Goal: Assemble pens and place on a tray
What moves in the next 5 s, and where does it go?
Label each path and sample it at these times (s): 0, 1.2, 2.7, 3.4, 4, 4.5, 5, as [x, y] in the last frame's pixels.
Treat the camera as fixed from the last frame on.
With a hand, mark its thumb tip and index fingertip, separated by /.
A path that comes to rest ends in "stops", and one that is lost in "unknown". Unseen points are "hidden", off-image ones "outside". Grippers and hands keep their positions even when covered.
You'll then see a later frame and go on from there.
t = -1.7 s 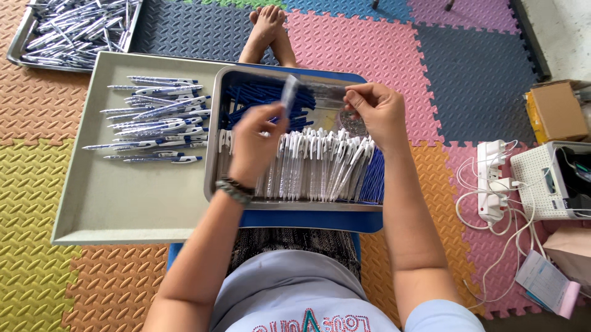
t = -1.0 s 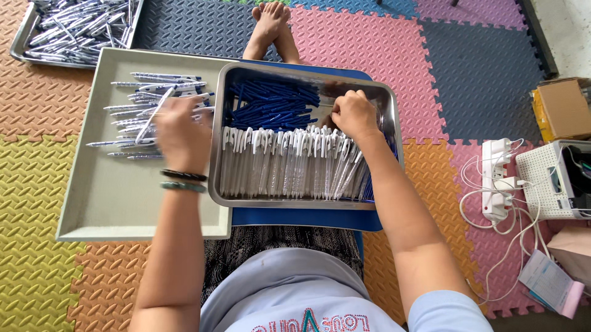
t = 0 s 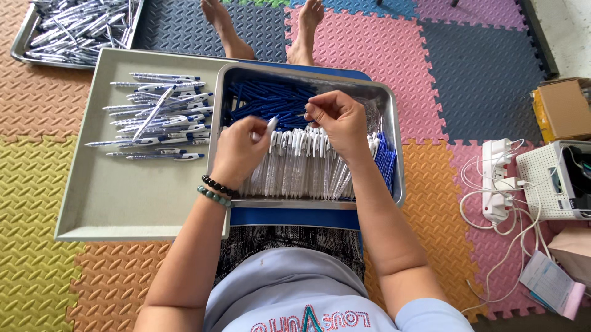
clear pen barrel with white clip: [267, 135] [300, 127] [313, 149] [305, 134] stops
left hand: [271, 135]/[269, 127] [300, 124]/[298, 114] [318, 151]/[318, 133] [308, 135]/[308, 120] [309, 138]/[308, 124] stops
right hand: [305, 105]/[310, 101] [393, 154]/[394, 156] [344, 104]/[353, 90] [312, 121]/[310, 113] [328, 98]/[335, 81] [322, 100]/[326, 87] [325, 103]/[323, 90]

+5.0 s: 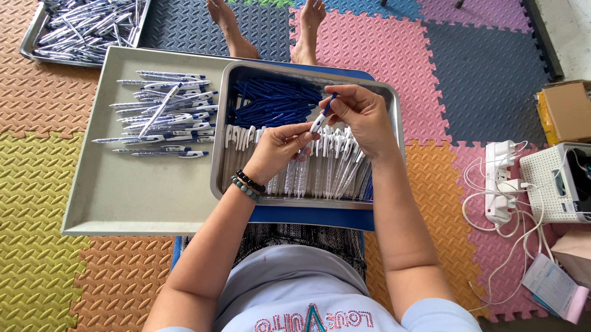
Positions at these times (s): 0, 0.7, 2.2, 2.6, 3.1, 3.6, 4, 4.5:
clear pen barrel with white clip: [312, 132] [312, 130] [254, 101] [166, 102] hidden hidden hidden hidden
left hand: [312, 135]/[315, 123] [312, 133]/[315, 121] [254, 105]/[252, 91] [165, 111]/[164, 100] [316, 161]/[307, 147] [301, 160]/[297, 144] [309, 129]/[311, 111] [313, 124]/[314, 110]
right hand: [329, 102]/[326, 89] [329, 103]/[324, 102] [381, 156]/[383, 154] [373, 169]/[379, 166] [359, 123]/[347, 121] [349, 127]/[345, 125] [349, 126]/[350, 122] [345, 90]/[350, 89]

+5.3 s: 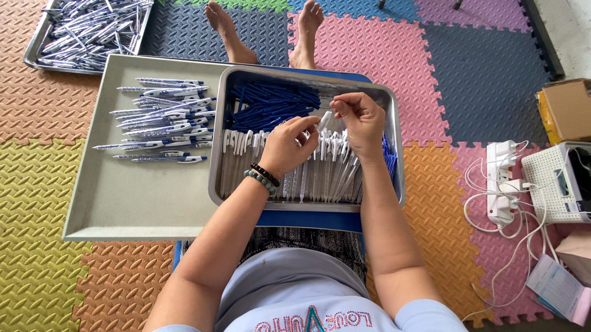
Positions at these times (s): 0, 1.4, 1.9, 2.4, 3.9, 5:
clear pen barrel with white clip: [319, 129] [309, 116] [313, 122] [328, 150] [304, 108] [298, 109]
thin blue ink refill: hidden hidden [382, 137] [357, 112] hidden hidden
left hand: [315, 136]/[320, 122] [308, 117]/[308, 96] [318, 129]/[310, 93] [330, 157]/[337, 122] [308, 119]/[298, 86] [304, 114]/[294, 89]
right hand: [336, 100]/[337, 99] [378, 168]/[385, 169] [381, 152]/[388, 138] [369, 103]/[388, 88] [327, 94]/[324, 89] [321, 115]/[324, 106]

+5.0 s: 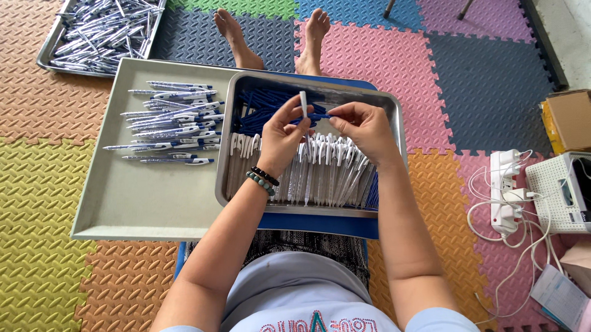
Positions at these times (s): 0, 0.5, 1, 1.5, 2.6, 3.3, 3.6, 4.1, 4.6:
clear pen barrel with white clip: [305, 114] [324, 131] [328, 133] [329, 134] [327, 133] stops
dark blue pen plunger: [319, 116] [344, 103] [342, 105] [342, 103] [336, 104] [340, 105] [338, 105] [337, 109] [334, 114]
left hand: [310, 119]/[301, 94] [326, 138]/[326, 110] [332, 139]/[336, 114] [333, 140]/[337, 116] [329, 138]/[332, 115] stops
right hand: [328, 121]/[330, 111] [357, 90]/[357, 88] [348, 90]/[351, 83] [344, 97]/[341, 87] [337, 96]/[333, 91] [342, 95]/[342, 87] [340, 93]/[342, 86] [338, 102]/[338, 94] [333, 109]/[330, 103]

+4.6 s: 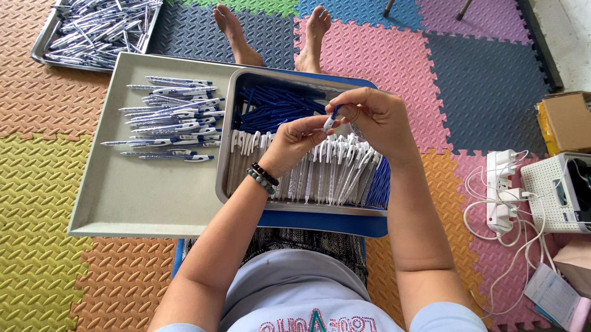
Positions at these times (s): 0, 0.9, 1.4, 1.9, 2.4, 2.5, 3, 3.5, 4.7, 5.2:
clear pen barrel with white clip: [326, 129] [325, 129] [326, 128] [316, 117] [172, 98] [168, 105] [166, 122] stops
clear pen barrel with white clip: hidden hidden hidden hidden hidden hidden hidden [358, 173] [333, 134] [337, 138]
left hand: [330, 134]/[334, 114] [327, 134]/[332, 116] [327, 134]/[331, 116] [319, 123]/[318, 101] [178, 106]/[175, 89] [172, 110]/[169, 94] [348, 164]/[350, 160] [349, 186]/[351, 171] [321, 150]/[329, 134] [324, 151]/[332, 138]
right hand: [335, 107]/[332, 101] [339, 102]/[340, 103] [337, 104]/[339, 108] [365, 105]/[365, 104] [367, 128]/[367, 124] [364, 131]/[366, 124] [363, 132]/[365, 129] [365, 127]/[364, 124] [365, 112]/[371, 105] [360, 123]/[368, 111]

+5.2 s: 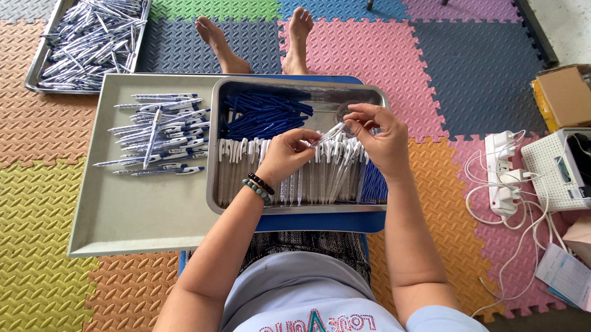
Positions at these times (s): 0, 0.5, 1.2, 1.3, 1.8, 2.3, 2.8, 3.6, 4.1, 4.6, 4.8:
clear pen barrel with white clip: [324, 137] [320, 133] [312, 129] [314, 131] [321, 143] [321, 141] [297, 115] [298, 114] [316, 129] stops
thin blue ink refill: hidden hidden [376, 144] [374, 140] [362, 97] [333, 109] hidden hidden hidden hidden hidden
dark blue pen plunger: hidden hidden hidden hidden hidden hidden hidden [316, 114] [335, 98] stops
left hand: [313, 151]/[320, 138] [312, 148]/[317, 134] [319, 146]/[318, 131] [320, 149]/[319, 133] [323, 157]/[321, 145] [324, 158]/[322, 141] [306, 129]/[300, 114] [305, 131]/[298, 108] [316, 144]/[314, 123] [318, 146]/[318, 125] [319, 146]/[319, 125]
right hand: [342, 121]/[349, 108] [376, 136]/[382, 123] [376, 152]/[381, 143] [375, 141]/[380, 132] [377, 77]/[390, 73] [340, 89]/[346, 85] [307, 103]/[306, 99] [328, 117]/[327, 111] [346, 78]/[349, 78] [334, 86]/[333, 82] [333, 90]/[335, 81]

